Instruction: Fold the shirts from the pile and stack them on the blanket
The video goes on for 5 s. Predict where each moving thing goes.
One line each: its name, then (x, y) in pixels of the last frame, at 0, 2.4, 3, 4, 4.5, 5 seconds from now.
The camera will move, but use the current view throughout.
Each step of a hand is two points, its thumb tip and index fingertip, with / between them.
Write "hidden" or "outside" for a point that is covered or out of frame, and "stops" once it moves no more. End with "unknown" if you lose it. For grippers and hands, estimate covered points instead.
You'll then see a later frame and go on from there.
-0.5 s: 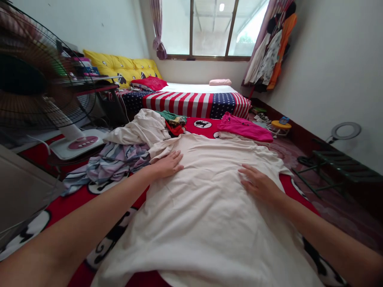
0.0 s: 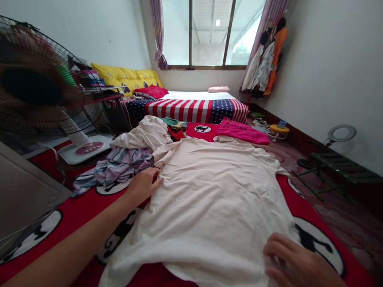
white T-shirt with yellow and pink lettering: (212, 195) (214, 189) (217, 184) (216, 192) stops
left hand: (162, 177)/(161, 174) (167, 189)/(166, 187) (203, 144)/(201, 144) (202, 152)/(198, 145) (193, 164)/(192, 155) (195, 183)/(195, 170)

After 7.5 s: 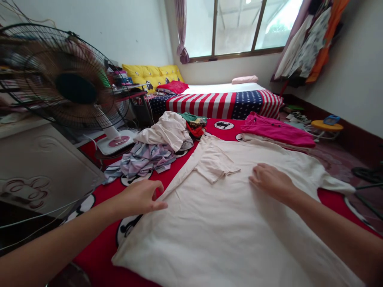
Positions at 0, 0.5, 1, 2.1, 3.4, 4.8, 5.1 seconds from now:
white T-shirt with yellow and pink lettering: (230, 203) (229, 203) (239, 204) (250, 200) (248, 190) (258, 209) (263, 220)
left hand: (167, 204)/(160, 197) (157, 211)/(149, 216) (183, 216)/(182, 217) (228, 161)/(226, 148) (229, 163)/(221, 151) (209, 202)/(213, 190) (186, 286)/(182, 266)
right hand: (250, 175)/(252, 172) (218, 162)/(222, 162) (227, 140)/(227, 139) (255, 158)/(254, 153) (227, 138)/(226, 139) (237, 277)/(231, 275) outside

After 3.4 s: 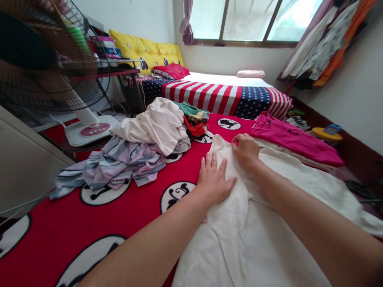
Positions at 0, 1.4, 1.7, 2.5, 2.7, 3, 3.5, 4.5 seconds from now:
white T-shirt with yellow and pink lettering: (254, 211) (279, 261) outside outside outside (277, 286) (270, 263) (261, 252)
left hand: (236, 177)/(225, 158) (209, 246)/(214, 221) outside outside outside unknown
right hand: (234, 142)/(233, 142) outside unknown

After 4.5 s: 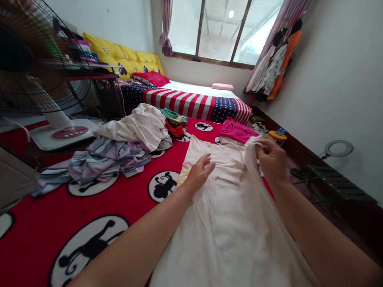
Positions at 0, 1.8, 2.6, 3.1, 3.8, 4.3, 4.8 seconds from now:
white T-shirt with yellow and pink lettering: (221, 207) (209, 205) (213, 188) stops
left hand: (214, 164)/(211, 154) (208, 152)/(204, 148) (200, 153)/(203, 142) (199, 155)/(200, 144) (202, 157)/(194, 147) (202, 168)/(202, 170) (201, 168)/(199, 171)
right hand: (251, 148)/(250, 145) (236, 262)/(231, 257) (238, 144)/(237, 144) (236, 148)/(239, 149) (220, 152)/(228, 145) (204, 142)/(203, 141) (200, 143)/(200, 141)

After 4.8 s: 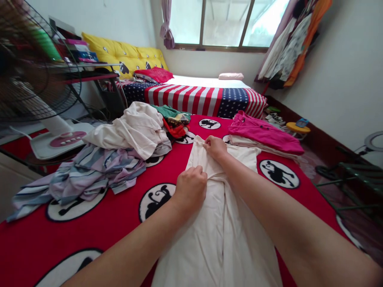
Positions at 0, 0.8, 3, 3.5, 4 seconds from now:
white T-shirt with yellow and pink lettering: (223, 203) (220, 218) (220, 218) (218, 229) (222, 173)
left hand: (206, 179)/(204, 182) (216, 179)/(213, 164) outside outside (204, 152)/(196, 154)
right hand: (205, 145)/(205, 142) (243, 162)/(249, 152) unknown

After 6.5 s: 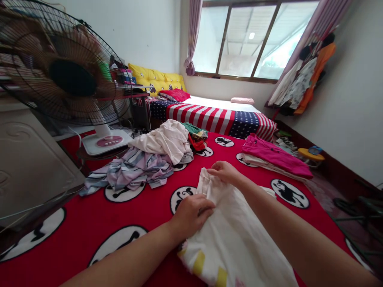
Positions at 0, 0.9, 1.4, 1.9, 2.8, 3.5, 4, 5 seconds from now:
white T-shirt with yellow and pink lettering: (230, 223) (232, 230) (234, 228) (237, 235) (228, 229) (230, 231) (233, 231) (233, 231)
left hand: (213, 210)/(216, 211) (210, 210)/(210, 211) (198, 264)/(205, 246) (266, 228)/(264, 209) unknown
right hand: (209, 171)/(212, 174) (205, 172)/(207, 165) outside (281, 213)/(276, 209) (274, 194)/(277, 200) (279, 190)/(278, 196) (249, 215)/(250, 192) (251, 199)/(257, 185)

